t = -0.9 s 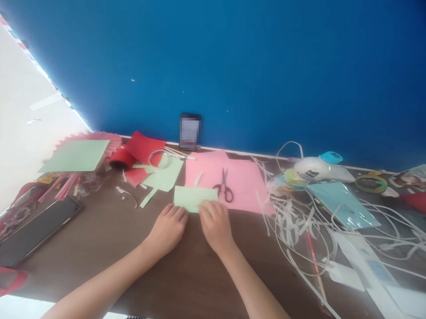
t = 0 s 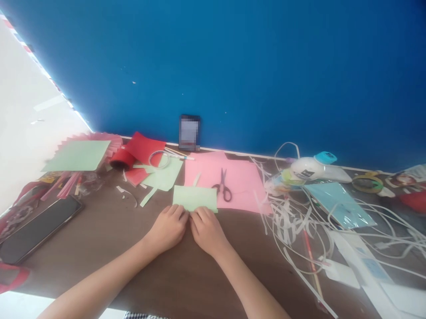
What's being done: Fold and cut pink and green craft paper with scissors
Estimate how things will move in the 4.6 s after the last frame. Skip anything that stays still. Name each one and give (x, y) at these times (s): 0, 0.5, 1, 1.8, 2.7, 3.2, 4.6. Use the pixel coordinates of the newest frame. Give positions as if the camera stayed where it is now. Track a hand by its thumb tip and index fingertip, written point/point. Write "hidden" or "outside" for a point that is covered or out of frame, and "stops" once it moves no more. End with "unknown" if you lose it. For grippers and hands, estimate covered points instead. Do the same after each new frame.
small folded green paper: (195, 198) (195, 199) (195, 199) (196, 199) (191, 201) (192, 204) (188, 204)
left hand: (179, 220)/(184, 221) (175, 215)/(179, 216) (176, 216)/(181, 216) (178, 216)/(183, 212) (175, 203)/(174, 198) (181, 204)/(176, 196) (177, 198)/(175, 205)
right hand: (194, 218)/(191, 222) (201, 215)/(200, 220) (196, 217)/(194, 215) (204, 216)/(195, 214) (187, 235)/(179, 221) (188, 234)/(179, 227) (186, 236)/(177, 233)

